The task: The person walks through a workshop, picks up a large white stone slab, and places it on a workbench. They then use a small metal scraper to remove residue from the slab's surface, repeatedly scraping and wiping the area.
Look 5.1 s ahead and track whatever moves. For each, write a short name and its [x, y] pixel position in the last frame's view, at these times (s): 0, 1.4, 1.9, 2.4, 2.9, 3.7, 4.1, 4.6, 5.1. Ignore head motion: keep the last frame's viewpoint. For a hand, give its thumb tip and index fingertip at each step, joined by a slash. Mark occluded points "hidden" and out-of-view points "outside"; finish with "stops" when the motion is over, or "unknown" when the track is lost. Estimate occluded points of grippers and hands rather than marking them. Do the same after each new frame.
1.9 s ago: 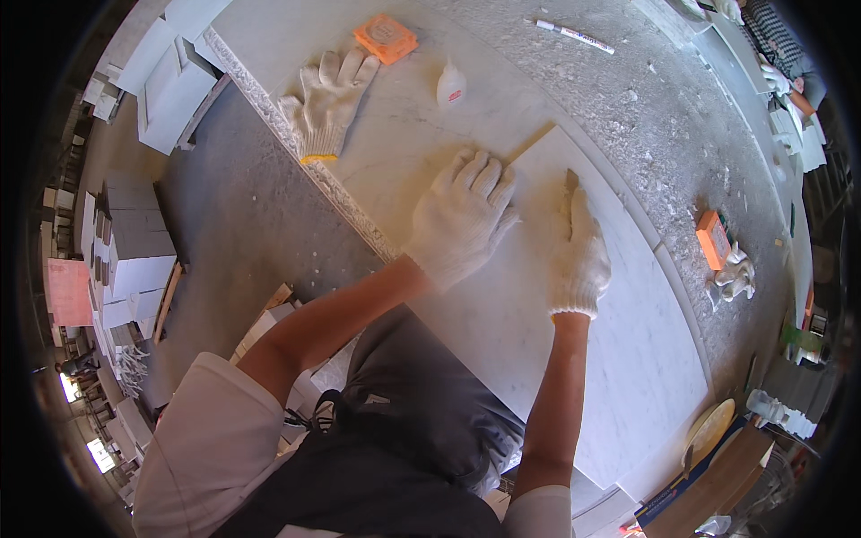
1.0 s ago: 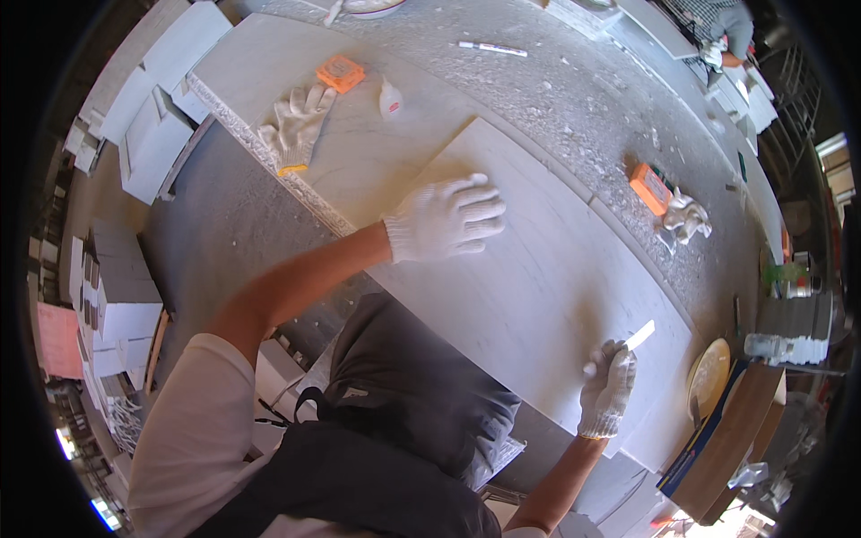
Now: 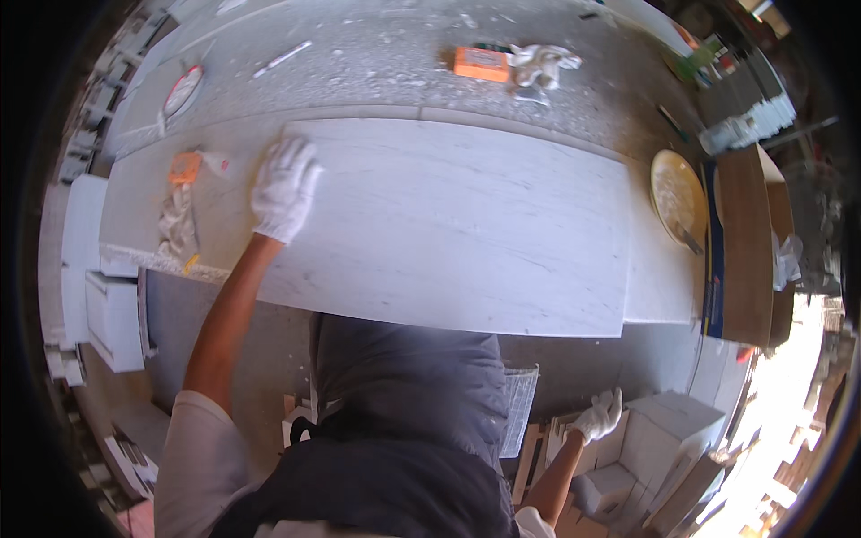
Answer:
small metal scraper: [616, 395] [579, 242] [673, 217] [664, 213] [666, 215] [443, 140] [344, 147] [358, 134] [358, 146]
left hand: [320, 168]/[314, 149] [328, 206]/[318, 182] [317, 222]/[309, 197] [315, 221]/[308, 197] [318, 220]/[310, 197] [332, 223]/[320, 200] [336, 224]/[321, 197] [284, 202]/[264, 192] [243, 156]/[223, 163]
right hand: [609, 395]/[618, 388] [581, 264]/[580, 251] [679, 232]/[681, 224] [673, 221]/[671, 217] [676, 222]/[673, 218] [470, 149]/[470, 143] [360, 148]/[359, 138] [369, 149]/[371, 139] [365, 168]/[364, 156]

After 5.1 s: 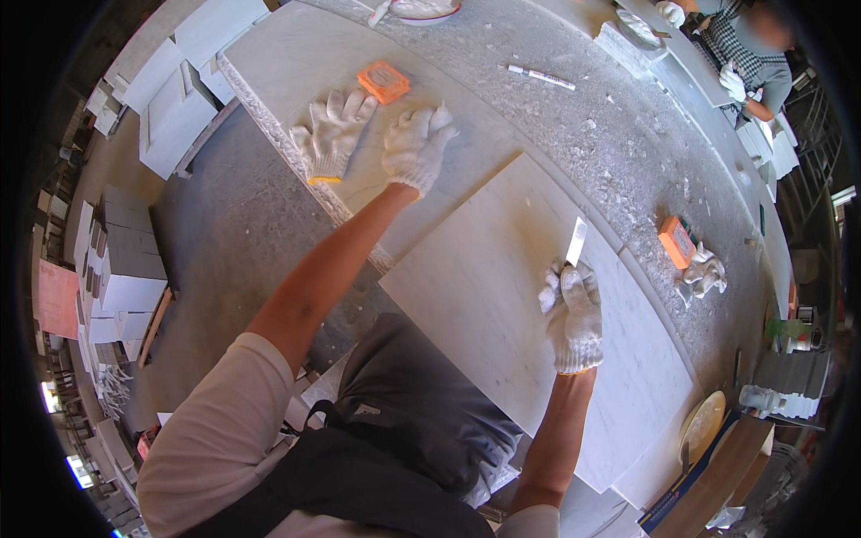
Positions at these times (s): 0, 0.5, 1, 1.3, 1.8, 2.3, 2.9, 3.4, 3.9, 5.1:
small metal scraper: [576, 243] [536, 221] [531, 204] [528, 218] [525, 223] [532, 256] stops
small white glue bottle: [440, 121] [470, 185] [470, 184] [469, 184] [470, 179] [495, 178] [498, 179] [499, 180] [499, 180] [446, 121]
left hand: [455, 132]/[428, 117] [482, 198]/[475, 184] [482, 198]/[476, 185] [483, 198]/[476, 184] [480, 194]/[469, 169] [485, 181]/[497, 158] [494, 188]/[500, 163] [489, 185]/[500, 165] [488, 183]/[499, 165] [457, 134]/[441, 115]
right hand: [570, 270]/[570, 252] [539, 245]/[548, 226] [533, 229]/[538, 202] [532, 245]/[537, 209] [527, 250]/[533, 226] [522, 287]/[539, 261] [522, 285]/[538, 256] [522, 284]/[538, 257] [520, 284]/[536, 258] [527, 283]/[544, 263]

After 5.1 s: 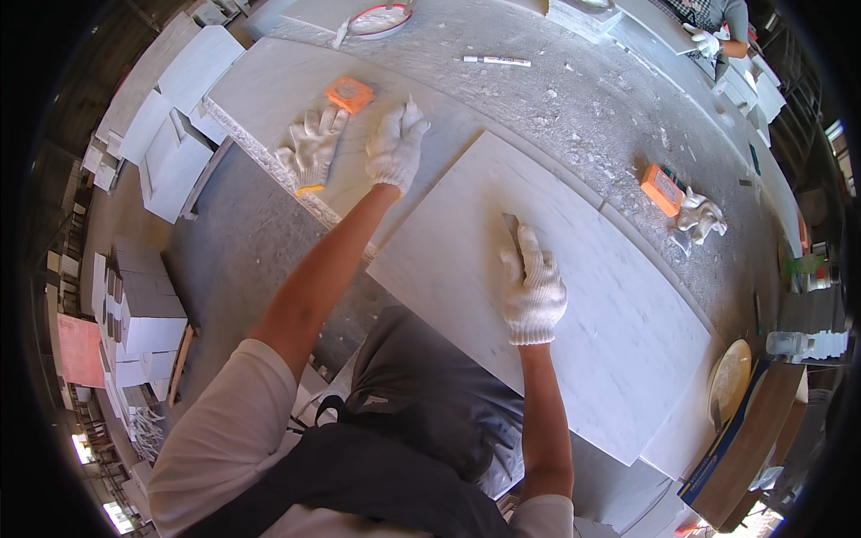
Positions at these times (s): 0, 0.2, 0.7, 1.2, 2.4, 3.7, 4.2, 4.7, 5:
small metal scraper: [513, 229] [512, 228] [524, 230] [523, 245] [568, 196] [501, 161] [495, 161] [498, 157] [495, 164]
left hand: [424, 128]/[407, 114] [423, 132]/[402, 118] [466, 189]/[458, 154] [507, 164]/[505, 134] [503, 212]/[503, 175] [481, 275]/[479, 236] stops
right hand: [510, 253]/[523, 230] [510, 253]/[523, 229] [505, 255]/[533, 231] [508, 269]/[535, 244] [573, 218]/[572, 210] [520, 178]/[510, 159] stops

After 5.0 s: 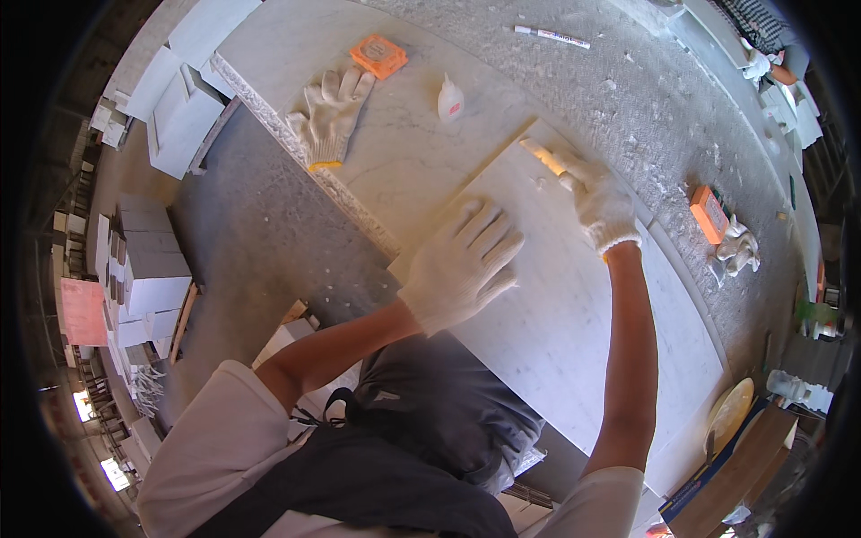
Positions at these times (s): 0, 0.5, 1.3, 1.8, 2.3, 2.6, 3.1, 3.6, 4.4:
small metal scraper: [542, 156] [540, 154] [531, 160] [542, 157] [550, 155] [598, 200] [588, 355] stops
left hand: [511, 282]/[517, 242] [513, 279]/[518, 240] [514, 280]/[519, 241] [513, 279]/[519, 240] [512, 278]/[519, 238] [516, 286]/[549, 258] [551, 240]/[563, 194] [574, 153]/[557, 117] [538, 260]/[551, 231]
right hand: [570, 180]/[560, 155] [567, 176]/[557, 154] [574, 177]/[557, 156] [576, 179]/[562, 161] [581, 182]/[568, 162] [607, 233]/[607, 204] [586, 380]/[591, 365] stops

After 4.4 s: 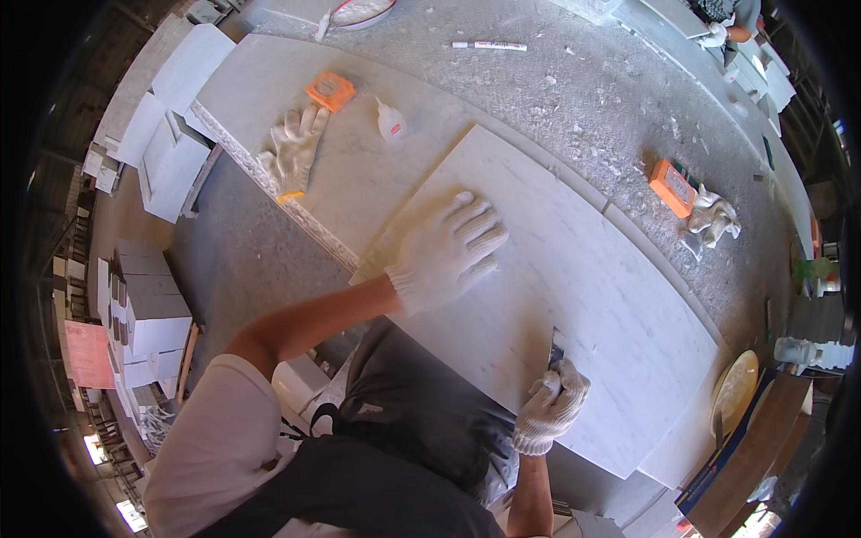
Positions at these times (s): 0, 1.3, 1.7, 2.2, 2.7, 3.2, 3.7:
small metal scraper: [556, 350] [698, 323] [702, 323] [704, 316] [698, 324] stops
small grey sanding pad: [690, 243] [691, 245] [706, 236] [492, 188] [474, 143] [489, 167] [588, 165]
left hand: [493, 261]/[502, 230] [678, 247]/[676, 225] [691, 235]/[689, 225] [488, 188]/[487, 174] [462, 166]/[474, 146] [463, 165]/[490, 152] [571, 182]/[588, 162]
right hand: [558, 375]/[561, 359] [685, 347]/[689, 338] [690, 346]/[695, 338] [690, 341]/[691, 331] [683, 348]/[688, 338] stops

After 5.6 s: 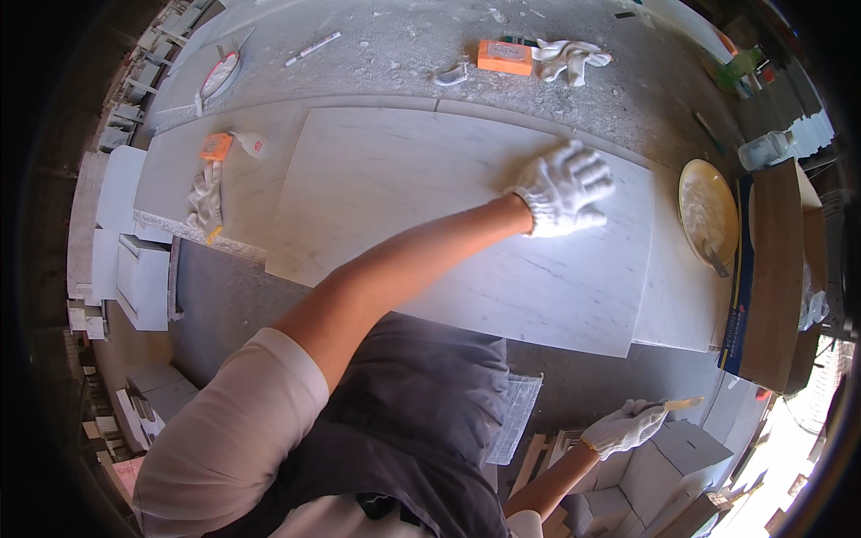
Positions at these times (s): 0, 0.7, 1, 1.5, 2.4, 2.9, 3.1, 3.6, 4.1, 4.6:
white marble slab: [471, 222] [471, 222] [471, 222] [466, 207] [469, 221] [477, 198] [480, 199] [473, 217] stops
small metal scraper: [681, 403] [636, 300] [594, 290] [653, 324] [639, 302] [668, 286] [672, 283] [508, 165] [492, 183] hidden
left hand: [602, 219]/[607, 176] [339, 248]/[321, 222] [260, 254]/[239, 240] [277, 243]/[263, 228] [269, 232]/[264, 221] [285, 225]/[274, 215] [287, 225]/[275, 214] [330, 222]/[330, 220] [387, 253]/[375, 249] [437, 269]/[440, 251]
right hand: [664, 411]/[658, 401] [615, 327]/[612, 315] [586, 316]/[590, 308] [636, 341]/[632, 333] [627, 323]/[636, 320] [654, 304]/[661, 302] [657, 300]/[660, 297] [511, 200]/[520, 186] [500, 200]/[503, 189] [490, 206]/[500, 190]

